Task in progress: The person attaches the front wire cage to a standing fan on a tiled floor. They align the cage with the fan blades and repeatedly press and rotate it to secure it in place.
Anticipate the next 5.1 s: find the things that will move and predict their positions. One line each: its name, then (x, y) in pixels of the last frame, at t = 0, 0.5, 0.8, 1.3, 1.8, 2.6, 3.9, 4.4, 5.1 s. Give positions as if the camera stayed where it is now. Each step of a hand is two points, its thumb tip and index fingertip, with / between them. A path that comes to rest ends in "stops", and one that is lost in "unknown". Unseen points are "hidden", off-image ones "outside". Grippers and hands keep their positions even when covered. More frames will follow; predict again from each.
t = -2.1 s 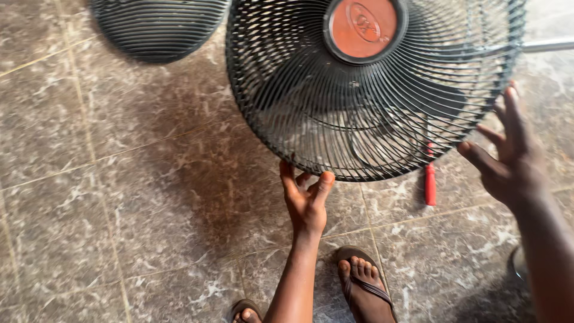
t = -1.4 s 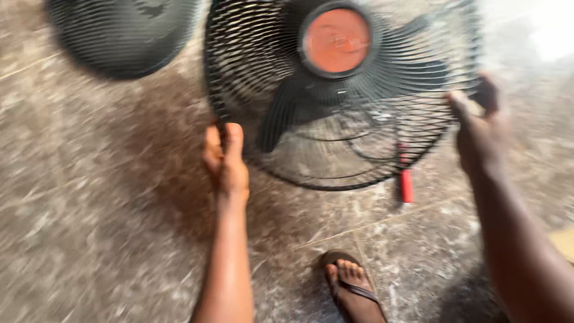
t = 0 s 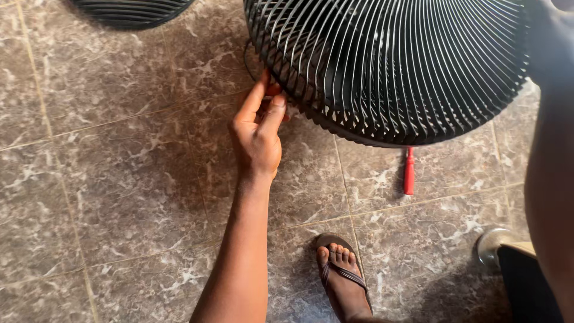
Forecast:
black front fan cage with orange badge: (387, 54) (380, 50) (372, 50) (350, 34) (363, 22) (382, 49) (466, 54) (403, 61) (380, 77)
fan head with blades, rear cage and metal pole: (377, 76) (378, 73) (370, 77) (349, 55) (360, 46) (362, 72) (388, 52) (376, 78) (363, 84)
left hand: (279, 97)/(268, 70) (289, 95)/(279, 70) (292, 85)/(275, 74) (260, 31)/(258, 36) outside/(239, 6) (328, 151)/(283, 130) (365, 93)/(362, 72) (287, 124)/(295, 112) (323, 148)/(310, 121)
right hand: (532, 5)/(525, 9) (522, 12)/(515, 17) (518, 17)/(512, 26) (522, 35)/(517, 39) (519, 28)/(516, 29) (528, 45)/(533, 23) (564, 61)/(545, 54) (519, 92)/(550, 57) (529, 57)/(531, 38)

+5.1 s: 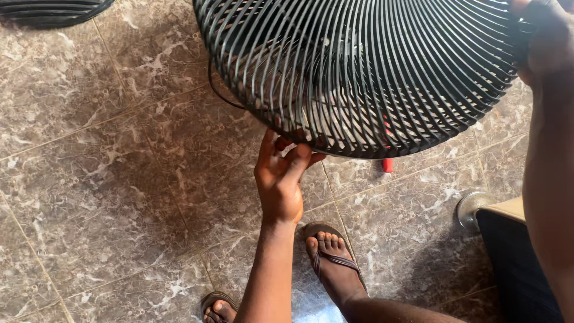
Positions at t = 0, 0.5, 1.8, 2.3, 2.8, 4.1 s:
black front fan cage with orange badge: (359, 54) (351, 62) (344, 64) (343, 56) (349, 53) (320, 39)
fan head with blades, rear cage and metal pole: (341, 63) (338, 66) (338, 76) (341, 74) (346, 75) (329, 71)
left hand: (302, 146)/(285, 113) (280, 158)/(274, 132) (221, 86)/(198, 71) (242, 75)/(187, 67) (237, 74)/(190, 54) (170, 74)/(159, 83)
right hand: (518, 17)/outside (515, 36)/(502, 25) unknown

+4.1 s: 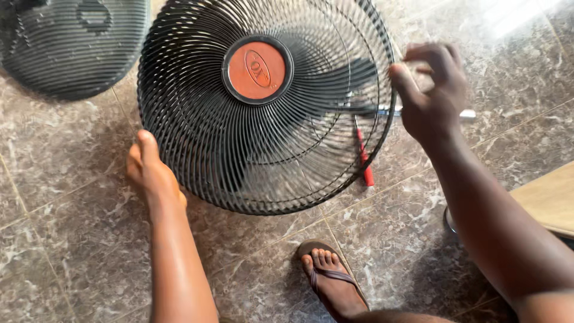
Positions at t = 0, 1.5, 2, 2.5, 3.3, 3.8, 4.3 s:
black front fan cage with orange badge: (260, 90) (272, 37) (273, 47) (270, 52) (270, 49) (277, 48) (272, 50)
fan head with blades, rear cage and metal pole: (274, 112) (283, 71) (280, 78) (275, 81) (275, 81) (288, 81) (278, 78)
left hand: (151, 134)/(148, 140) (211, 123)/(191, 123) (280, 159)/(211, 148) (285, 164)/(223, 157) (287, 164)/(228, 162) (284, 162)/(226, 157) (289, 167)/(215, 160)
right hand: (395, 67)/(410, 63) (321, 146)/(322, 132) (315, 146)/(309, 152) (310, 146)/(300, 141) (304, 147)/(303, 140) (410, 66)/(394, 53) (396, 82)/(381, 74)

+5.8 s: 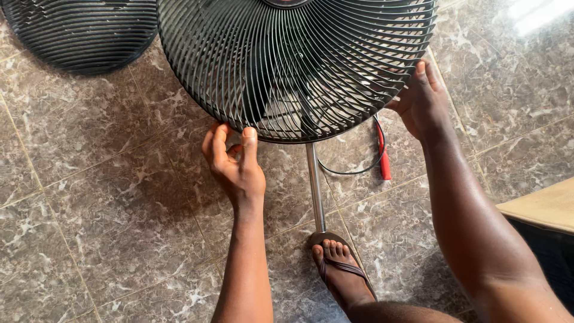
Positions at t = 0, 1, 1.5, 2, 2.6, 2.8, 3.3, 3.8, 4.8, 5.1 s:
black front fan cage with orange badge: (294, 43) (293, 45) (275, 47) (212, 62) (241, 64) (249, 64) (271, 67) (280, 74) (313, 62) (299, 65)
left hand: (250, 133)/(229, 124) (200, 80)/(206, 79) (161, 69)/(186, 58) (117, 102)/(134, 86) (143, 101)/(157, 86) (144, 101)/(160, 85) (141, 97)/(160, 80) (116, 80)/(144, 56) (186, 84)/(204, 96) (157, 81)/(182, 64)
right hand: (421, 66)/(405, 54) (417, 64)/(414, 54) (447, 46)/(438, 25) (347, 136)/(341, 128) (345, 133)/(336, 129) (348, 132)/(342, 133) (408, 94)/(394, 90) (476, 74)/(432, 62) (400, 108)/(389, 83) (415, 126)/(405, 97)

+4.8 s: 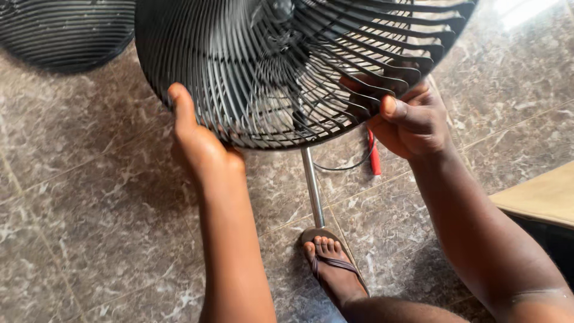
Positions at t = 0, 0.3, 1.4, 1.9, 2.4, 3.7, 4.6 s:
black front fan cage with orange badge: (300, 58) (284, 62) (248, 60) (251, 64) (252, 67) (257, 66) (261, 69)
fan head with blades, rear cage and metal pole: (289, 52) (289, 52) (289, 52) (271, 66) (269, 66) (272, 67) (265, 70)
left hand: (169, 85)/(190, 96) (134, 84)/(163, 63) (213, 113)/(222, 128) (220, 115)/(229, 131) (218, 119)/(227, 125) (221, 122)/(227, 129) (207, 117)/(209, 115)
right hand: (391, 105)/(379, 79) (406, 123)/(396, 94) (418, 15)/outside (413, 9)/(413, 2) unknown

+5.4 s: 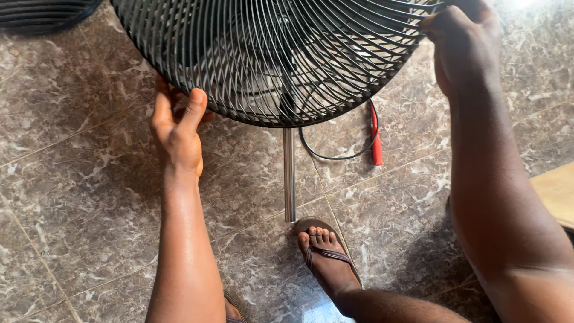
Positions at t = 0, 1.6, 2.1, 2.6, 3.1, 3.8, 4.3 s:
black front fan cage with orange badge: (274, 47) (278, 47) (275, 47) (278, 46) (281, 35) (282, 39) (276, 45)
fan head with blades, rear cage and metal pole: (283, 43) (286, 42) (283, 42) (289, 41) (289, 31) (288, 35) (285, 39)
left hand: (198, 89)/(172, 61) (203, 73)/(146, 27) (205, 80)/(153, 32) (205, 79)/(155, 37) (211, 83)/(142, 40) (226, 101)/(169, 54) (257, 126)/(164, 84)

